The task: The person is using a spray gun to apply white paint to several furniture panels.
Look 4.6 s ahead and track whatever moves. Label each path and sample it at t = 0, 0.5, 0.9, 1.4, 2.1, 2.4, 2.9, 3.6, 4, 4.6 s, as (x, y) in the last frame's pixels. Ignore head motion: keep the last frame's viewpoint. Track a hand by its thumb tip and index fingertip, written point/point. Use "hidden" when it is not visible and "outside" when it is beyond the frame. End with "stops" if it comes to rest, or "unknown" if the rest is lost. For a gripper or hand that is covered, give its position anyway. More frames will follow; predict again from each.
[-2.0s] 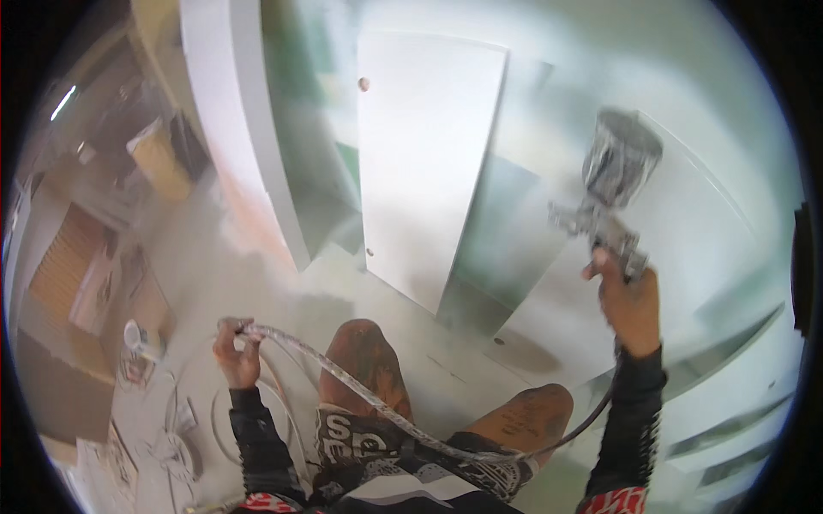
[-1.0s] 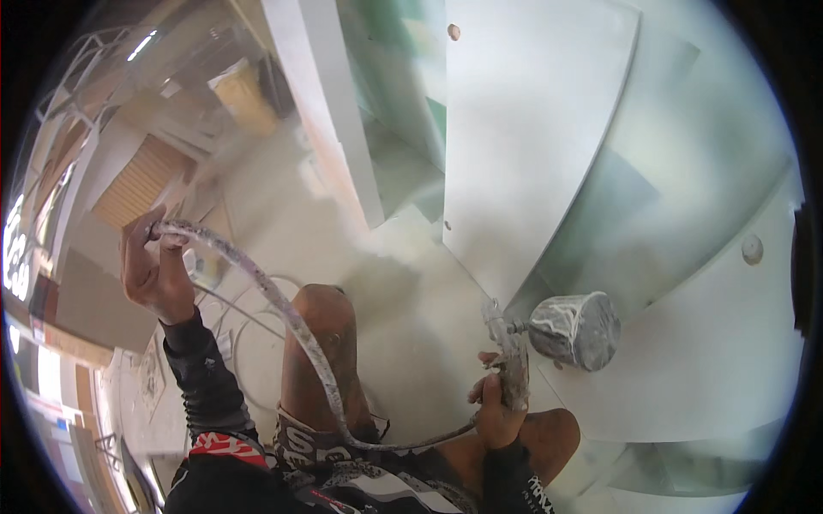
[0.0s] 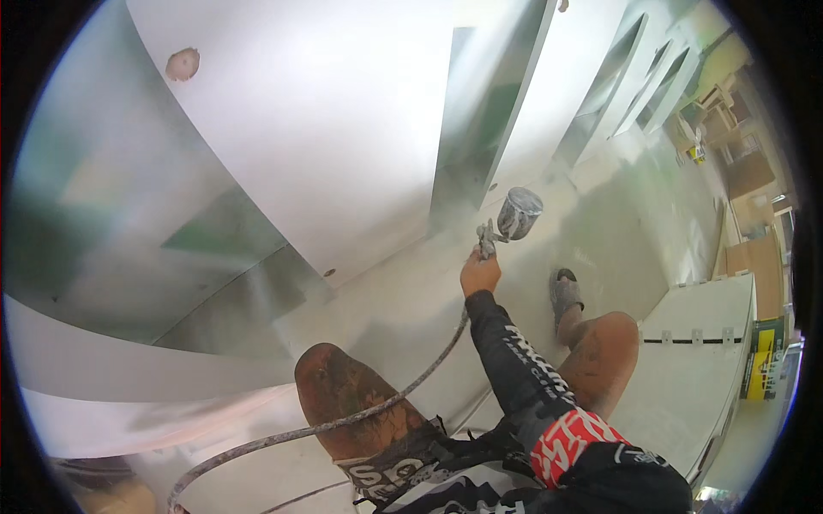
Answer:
metal spray gun: (496, 231) (506, 221) (535, 159) (601, 1) (558, 87) (528, 156) (507, 210) (498, 222) (555, 146) hidden
paint-stained air hose: (334, 424) (333, 425) (332, 403) (368, 359) (366, 370) (348, 392) (327, 391) (313, 394) (339, 377) (442, 313)
round spray cup lid: (525, 200) (545, 191) (593, 122) hidden (607, 35) (572, 112) (548, 186) (539, 198) (613, 114) hidden
left hand: (174, 508)/outside (174, 504)/(178, 511) (185, 500)/(188, 504) (204, 491)/(206, 495) (215, 486)/(215, 493) (209, 492)/(211, 498) (199, 507)/(201, 513) outside (196, 509)/(200, 507) (226, 502)/(227, 505)
right hand: (473, 249)/(482, 244) (482, 233)/(492, 234) (502, 175)/(512, 178) (560, 16)/(572, 26) (521, 104)/(533, 113) (500, 169)/(511, 173) (483, 218)/(490, 223) (475, 229)/(484, 233) (522, 159)/(531, 162) (677, 5)/(667, 22)

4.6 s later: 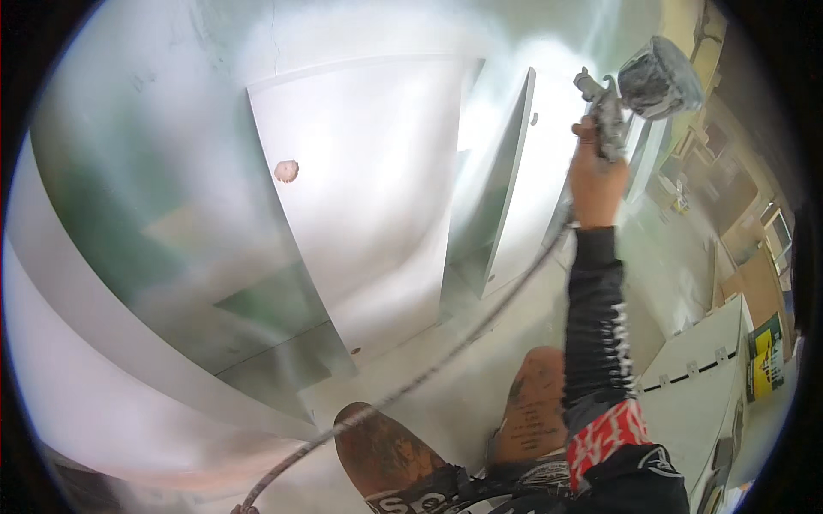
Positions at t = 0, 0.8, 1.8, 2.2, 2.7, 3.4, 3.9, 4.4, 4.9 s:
metal spray gun: (617, 103) outside (601, 21) (649, 151) (534, 284) (531, 311) hidden hidden hidden
paint-stained air hose: (431, 369) (575, 396) (576, 397) (495, 444) (425, 494) outside outside hidden outside
round spray cup lid: (676, 72) hidden hidden (688, 104) (561, 242) (536, 283) hidden hidden hidden
left hand: (245, 509)/(244, 513) (387, 500)/(366, 503) (368, 492)/(351, 492) (243, 513)/(235, 508) (229, 499)/(217, 494) (263, 503)/outside (450, 474)/(416, 507) (555, 504)/outside outside/(449, 513)
right hand: (577, 120)/(575, 132) (611, 9)/(617, 34) (627, 60)/(639, 64) (649, 178)/(628, 201) (526, 312)/(525, 319) (534, 346)/(534, 323) unknown

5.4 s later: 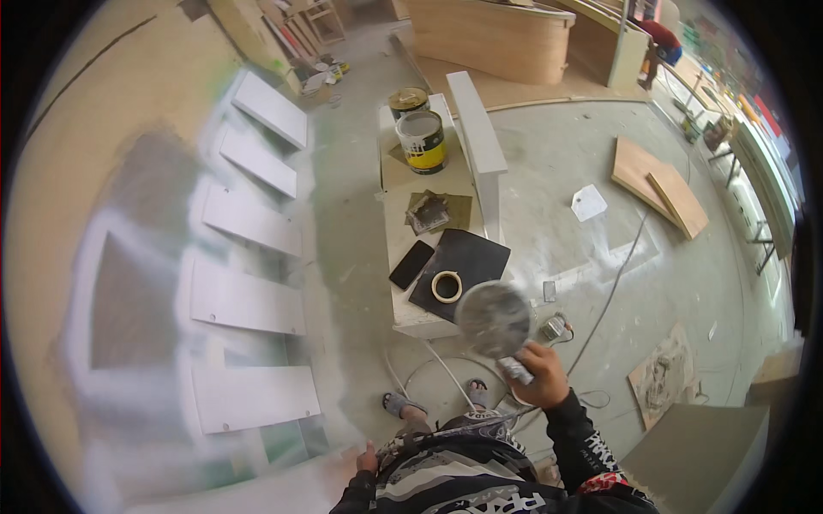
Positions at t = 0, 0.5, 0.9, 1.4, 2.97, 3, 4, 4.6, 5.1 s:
metal spray gun: (504, 347) (404, 338) (290, 393) (289, 480) (317, 486) (315, 479) (406, 278) (382, 305) (353, 372)
paint-stained air hose: (469, 428) (511, 363) (404, 345) (330, 480) (365, 502) (362, 496) (332, 350) (453, 368) (408, 399)
round spray cup lid: (492, 319) (385, 317) (258, 386) (278, 495) outside outside (390, 290) (371, 281) (371, 281)
left hand: (369, 438)/(373, 452) (387, 460)/(402, 465) (390, 473)/(399, 471) outside outside outside (390, 300)/(395, 300) (410, 373)/(415, 369) (504, 454)/(506, 454)
right hand: (510, 373)/(512, 354) (431, 358)/(415, 332) (316, 401)/(297, 397) (291, 475)/(293, 475) (328, 482)/(321, 485) (327, 476)/(319, 478) (398, 301)/(406, 307) (385, 326)/(385, 323) (369, 371)/(355, 374)

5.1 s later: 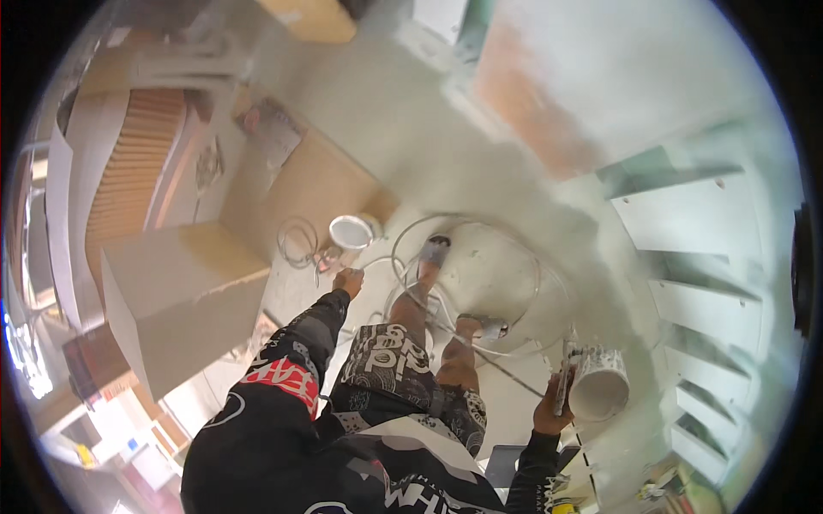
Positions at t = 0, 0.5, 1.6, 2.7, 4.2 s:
metal spray gun: (576, 375) (547, 329) (538, 311) (603, 400) (629, 413)
paint-stained air hose: (495, 365) (463, 319) (475, 286) (561, 377) (584, 453)
plastic paint bucket with yellow label: (354, 231) (380, 242) (389, 245) (726, 346) (703, 481)
left hand: (373, 282)/(372, 280) (392, 255)/(396, 250) (376, 231)/(383, 222) (756, 297)/(764, 282) (736, 439)/(743, 441)
right hand: (554, 387)/(572, 375) (535, 350)/(542, 335) (527, 333)/(535, 321) (568, 415)/(594, 407) (598, 423)/(617, 415)

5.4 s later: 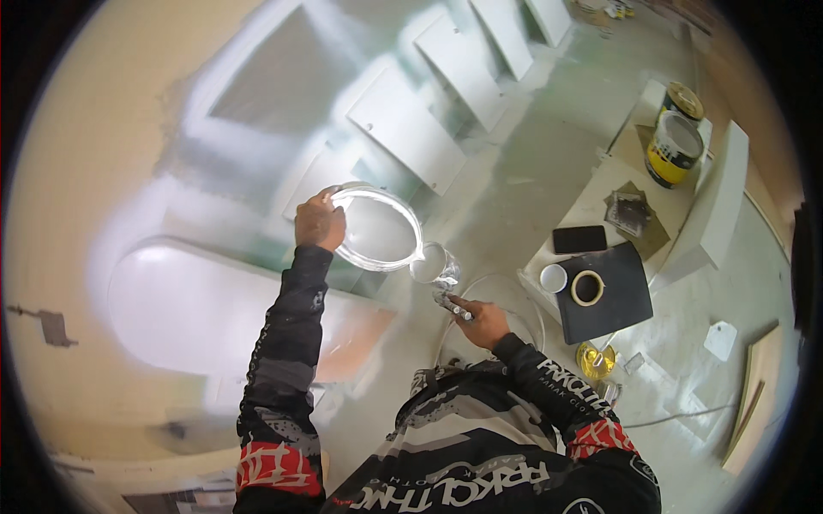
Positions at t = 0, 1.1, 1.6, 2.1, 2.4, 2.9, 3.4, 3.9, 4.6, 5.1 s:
metal spray gun: (442, 288) (514, 297) (514, 350) (520, 358) (521, 365) (509, 363) (481, 373) (440, 382) (319, 419) (241, 368)
paint-stained air hose: (514, 315) (511, 371) (532, 392) (550, 395) (531, 420) (523, 398) (509, 411) (483, 397) (361, 439) (355, 431)
round spray cup lid: (553, 278) (553, 278) (553, 278) (553, 280) (553, 278) (508, 281) (483, 385) (429, 378) (285, 410) (209, 356)
plastic paint bucket with yellow label: (373, 227) (627, 171) (644, 194) (632, 179) stops
left hand: (342, 209)/(340, 191) (608, 147)/(604, 135) (622, 178)/(609, 170) (551, 303)/(567, 273) (553, 299)/(566, 275) (508, 298)/(515, 262) (477, 397)/(470, 372) (433, 389)/(425, 366) (297, 420)/(284, 395) (346, 451)/(349, 433)
right hand: (457, 316)/(451, 296) (494, 314)/(511, 301) (489, 349)/(498, 344) (493, 355)/(502, 354) (493, 368)/(504, 365) (486, 379)/(503, 371) (466, 394)/(478, 379) (434, 401)/(442, 387) (333, 439)/(323, 423) (263, 396)/(261, 388)

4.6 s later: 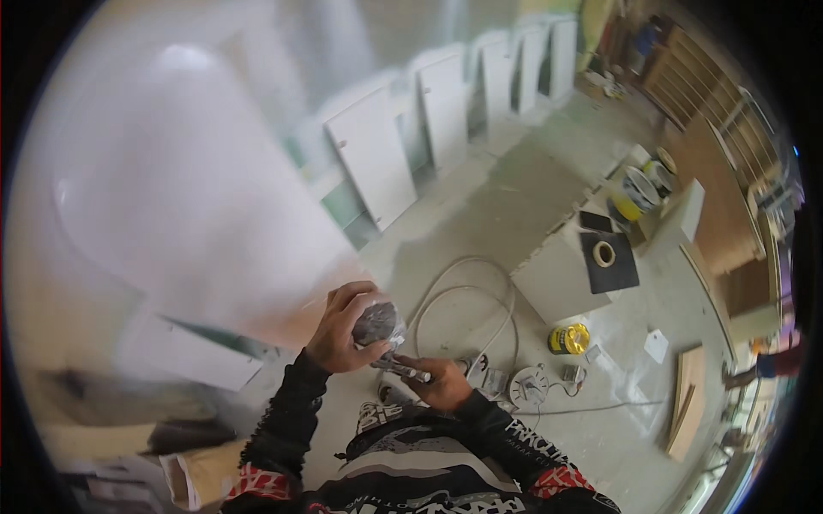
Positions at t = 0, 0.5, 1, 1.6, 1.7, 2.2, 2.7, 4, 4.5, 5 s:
metal spray gun: (388, 353) (337, 226) outside (398, 213) (394, 229) (382, 239) (373, 224) (327, 163) (351, 185) (359, 209)
paint-stained air hose: (469, 366) (419, 377) (465, 304) (359, 374) (355, 387) (372, 402) (374, 396) (374, 349) (375, 371) (368, 384)
round spray cup lid: (373, 323) (261, 208) outside (399, 183) (394, 198) (382, 211) (372, 196) (308, 142) (340, 156) (355, 178)
left hand: (383, 343)/(378, 296) (396, 413)/(391, 389) (333, 427)/(335, 429) (300, 478)/(291, 478) (298, 480)/(292, 484) (312, 477)/(307, 486) (322, 480)/(319, 489) (343, 464)/(346, 468) (345, 483)/(344, 487) (341, 488)/(341, 491)
right hand: (408, 383)/(398, 357) (357, 286)/(343, 277) (351, 27)/(363, 30) (390, 230)/(396, 225) (385, 239)/(392, 232) (375, 249)/(381, 242) (367, 234)/(372, 231) (320, 185)/(327, 177) (341, 203)/(349, 199) (352, 223)/(359, 220)

